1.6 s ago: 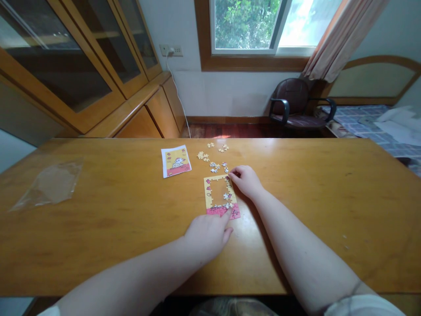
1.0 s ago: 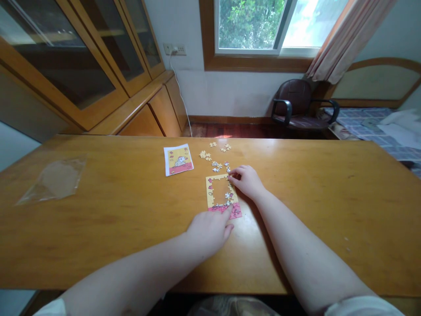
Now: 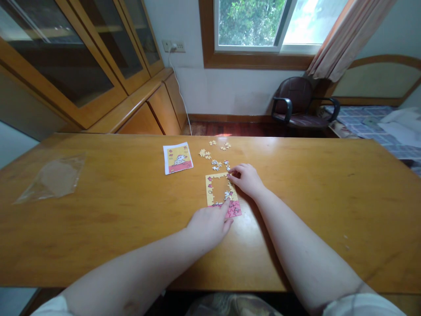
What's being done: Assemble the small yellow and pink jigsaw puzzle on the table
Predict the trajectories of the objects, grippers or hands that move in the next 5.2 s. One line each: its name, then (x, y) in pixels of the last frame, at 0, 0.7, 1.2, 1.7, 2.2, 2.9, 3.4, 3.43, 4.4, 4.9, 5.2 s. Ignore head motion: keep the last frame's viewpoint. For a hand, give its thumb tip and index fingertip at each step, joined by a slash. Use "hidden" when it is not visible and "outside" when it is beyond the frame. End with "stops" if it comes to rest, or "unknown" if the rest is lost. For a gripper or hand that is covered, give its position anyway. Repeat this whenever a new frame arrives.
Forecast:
white puzzle piece with black lines: (214, 162) (214, 162) (214, 162) (214, 162) (214, 162) (214, 162) (215, 162) (215, 162) (213, 177) (215, 203) (216, 204)
left hand: (230, 219)/(228, 200) (229, 216)/(230, 199) (229, 216)/(227, 204) (227, 217)/(227, 205) (225, 212)/(226, 202) (207, 179)/(205, 182) (213, 162)/(215, 160) (213, 162)/(215, 161) (210, 180)/(211, 179) (211, 206)/(213, 206) (210, 203)/(213, 204)

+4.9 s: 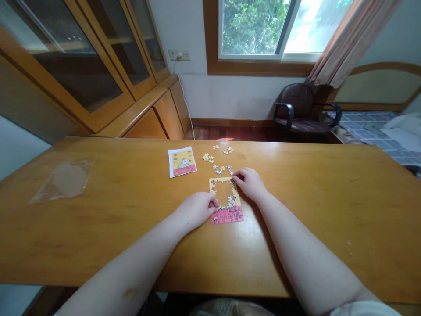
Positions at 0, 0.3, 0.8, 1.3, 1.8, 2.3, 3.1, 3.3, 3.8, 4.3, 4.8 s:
left hand: (214, 209)/(216, 210) (213, 207)/(216, 207) (222, 239)/(220, 217) (222, 234)/(219, 213) (221, 230)/(219, 208) (221, 229)/(220, 206) (222, 215)/(221, 201) (218, 195)/(216, 189) (215, 167)/(216, 165) (214, 166)/(216, 165) (216, 172)/(214, 170)

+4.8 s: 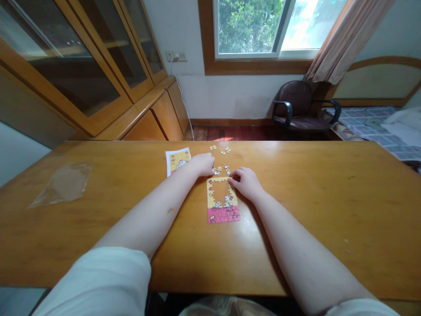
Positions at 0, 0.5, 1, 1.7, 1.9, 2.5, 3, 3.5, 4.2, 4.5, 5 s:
white puzzle piece with dark markings: (214, 169) (212, 170) (211, 172) (206, 172) (203, 173) (203, 173) (202, 174) (202, 176) (202, 177) (202, 178) (225, 197)
left hand: (213, 172)/(212, 170) (211, 173)/(211, 167) (208, 175)/(209, 172) (206, 177)/(205, 171) (204, 177)/(202, 174) (203, 177)/(201, 175) (202, 177)/(201, 176) (203, 180)/(201, 181) (201, 181)/(202, 176) (201, 182)/(202, 179) (220, 199)/(224, 197)

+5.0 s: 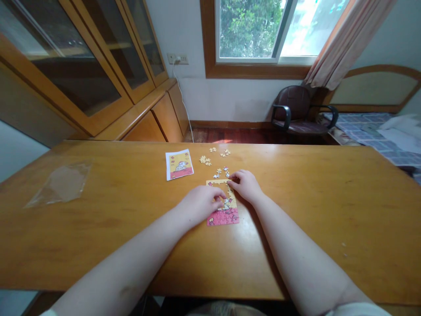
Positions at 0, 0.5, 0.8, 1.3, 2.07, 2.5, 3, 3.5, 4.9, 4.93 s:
white puzzle piece with dark markings: (224, 199) (223, 213) (221, 213) (221, 213) (221, 213) (221, 211) (221, 208) stops
left hand: (219, 202)/(223, 200) (222, 217)/(226, 213) (222, 228)/(218, 228) (216, 230)/(215, 234) (215, 231)/(219, 229) (214, 228)/(220, 222) (214, 224)/(220, 216) (214, 223)/(220, 214) (214, 221)/(220, 208) (214, 221)/(220, 209)

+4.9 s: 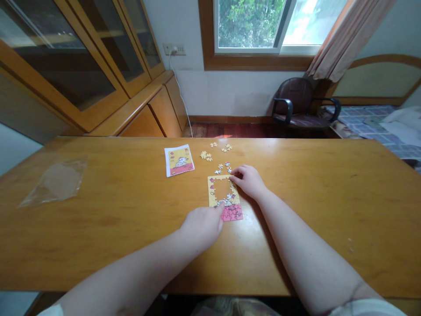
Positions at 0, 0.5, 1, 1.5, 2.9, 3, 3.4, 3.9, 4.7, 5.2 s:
white and yellow puzzle piece: (218, 171) (218, 171) (218, 171) (217, 171) (216, 174) (217, 178) (223, 190) (225, 196) stops
left hand: (218, 218)/(223, 205) (212, 195)/(212, 182) (208, 181)/(209, 176) (214, 168)/(214, 166) (215, 175)/(215, 176) (216, 179)/(216, 179) (221, 190)/(224, 190) (222, 196)/(223, 195) (223, 197)/(224, 196) (222, 208)/(225, 210)

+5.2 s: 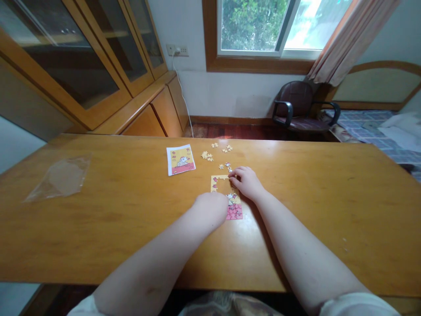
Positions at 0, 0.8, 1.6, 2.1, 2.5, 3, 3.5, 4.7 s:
mostly yellow puzzle piece: (221, 166) (221, 166) (212, 166) (208, 172) (211, 176) (215, 182) (220, 189) (220, 196)
left hand: (222, 206)/(225, 209) (219, 174)/(220, 167) (209, 171)/(212, 169) (207, 173)/(207, 171) (205, 179)/(204, 178) (205, 187)/(207, 186) (218, 197)/(218, 196) (218, 203)/(219, 197)

